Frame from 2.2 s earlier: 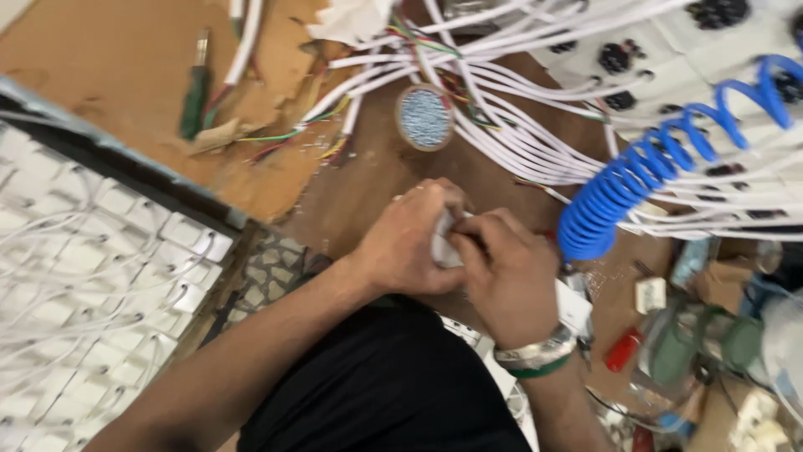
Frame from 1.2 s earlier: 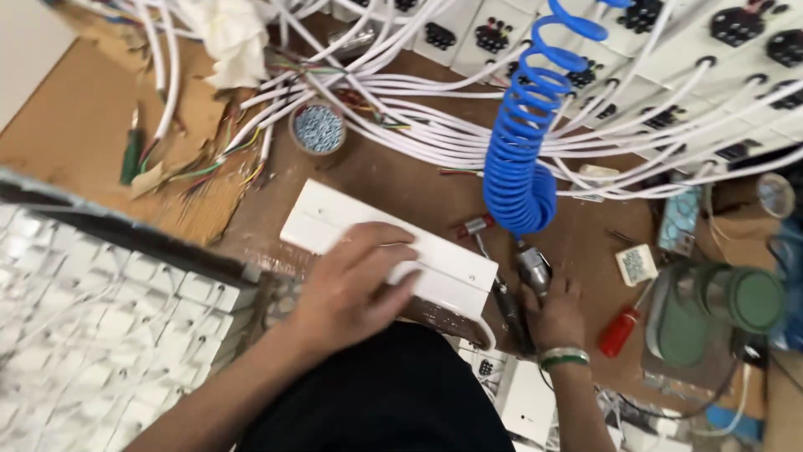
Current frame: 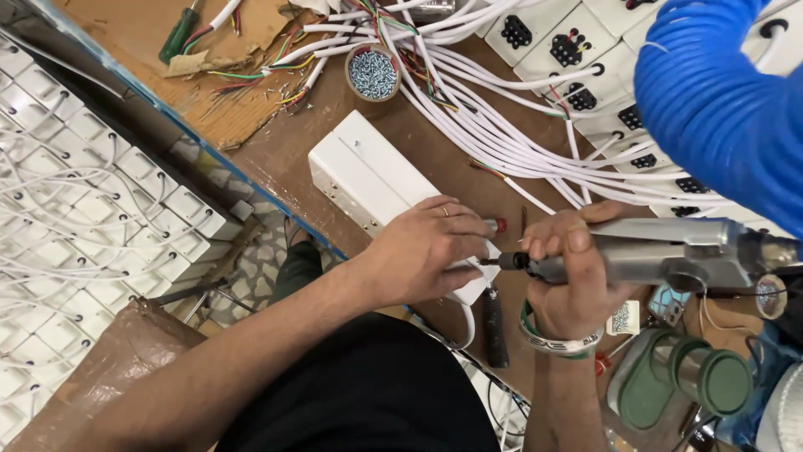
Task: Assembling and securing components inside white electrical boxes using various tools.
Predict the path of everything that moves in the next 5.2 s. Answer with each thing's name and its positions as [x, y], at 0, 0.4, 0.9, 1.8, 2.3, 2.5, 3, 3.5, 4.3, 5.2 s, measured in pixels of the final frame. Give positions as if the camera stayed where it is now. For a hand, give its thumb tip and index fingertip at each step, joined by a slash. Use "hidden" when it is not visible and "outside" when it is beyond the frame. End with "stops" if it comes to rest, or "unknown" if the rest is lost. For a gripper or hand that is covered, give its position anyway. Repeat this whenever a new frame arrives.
silver pneumatic screwdriver with blue coiled hose: [646, 254] [641, 250] [615, 255] [621, 240] [706, 298] [701, 296] [690, 290] [681, 287] [632, 288] [611, 287]
left hand: [471, 281]/[483, 256] [467, 273]/[480, 255] [469, 273]/[478, 259] [471, 268]/[478, 258] [488, 293]/[500, 267] [487, 293]/[503, 262] [484, 291]/[505, 254] [481, 289]/[502, 247] [481, 281]/[495, 217] [478, 281]/[493, 215]
right hand: [578, 231]/[594, 211] [567, 232]/[583, 216] [526, 258]/[545, 239] [540, 224]/[555, 204] [677, 280]/[688, 264] [700, 274]/[700, 256] [686, 271]/[681, 255] [667, 270]/[666, 250] [561, 253]/[585, 241] [536, 259]/[564, 243]

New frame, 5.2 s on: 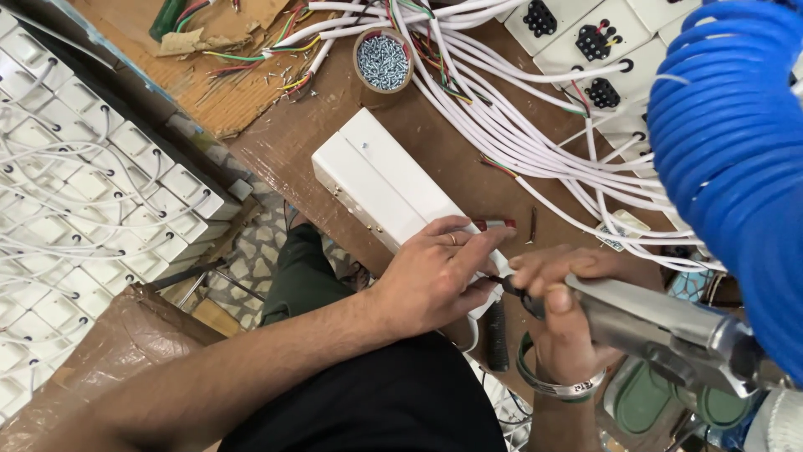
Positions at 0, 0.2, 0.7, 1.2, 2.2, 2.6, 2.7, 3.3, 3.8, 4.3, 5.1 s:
white rectangular electrical box: [408, 211] [410, 212] [408, 214] [411, 212] [424, 202] [418, 185] [416, 185] [411, 181] [413, 188] [409, 187] [448, 232]
silver pneumatic screwdriver with blue coiled hose: [640, 324] [637, 331] [630, 321] [678, 314] [558, 101] [530, 86] [526, 85] [527, 98] [525, 112] [504, 109] [609, 345]
left hand: [491, 294]/[513, 228] [490, 293]/[511, 224] [491, 290]/[506, 225] [481, 291]/[511, 229] [385, 155]/[380, 91] [383, 146]/[382, 85] [381, 147]/[381, 87] [377, 145]/[380, 97] [380, 149]/[386, 85] [379, 148]/[386, 86] [412, 131]/[415, 130]
right hand: [557, 284]/[590, 269] [544, 287]/[572, 270] [544, 281]/[570, 266] [610, 274]/[639, 263] [479, 92]/[508, 59] [466, 79]/[487, 53] [466, 83]/[488, 52] [458, 87]/[479, 77] [452, 100]/[486, 72] [430, 94]/[463, 74] [582, 326]/[610, 346]

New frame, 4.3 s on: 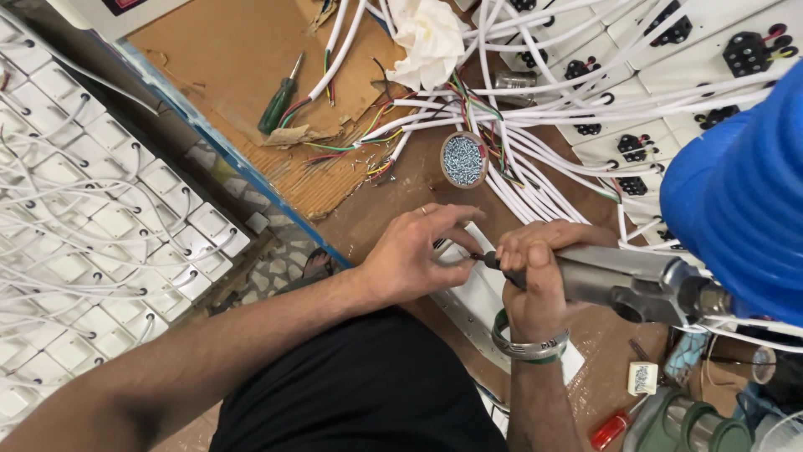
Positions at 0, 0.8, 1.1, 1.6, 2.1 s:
white rectangular electrical box: [497, 308] [510, 331] [486, 332] [442, 349] [494, 342]
silver pneumatic screwdriver with blue coiled hose: [605, 279] [624, 420] [574, 404] [579, 429] [579, 429]
left hand: [467, 266]/[480, 217] [488, 245]/[485, 237] [458, 237]/[457, 238] [406, 302]/[389, 300] [442, 329]/[471, 264]
right hand: [533, 246]/[562, 233] [601, 402]/[624, 420] [557, 395]/[591, 421] [502, 391]/[466, 373] [505, 398]/[544, 358]

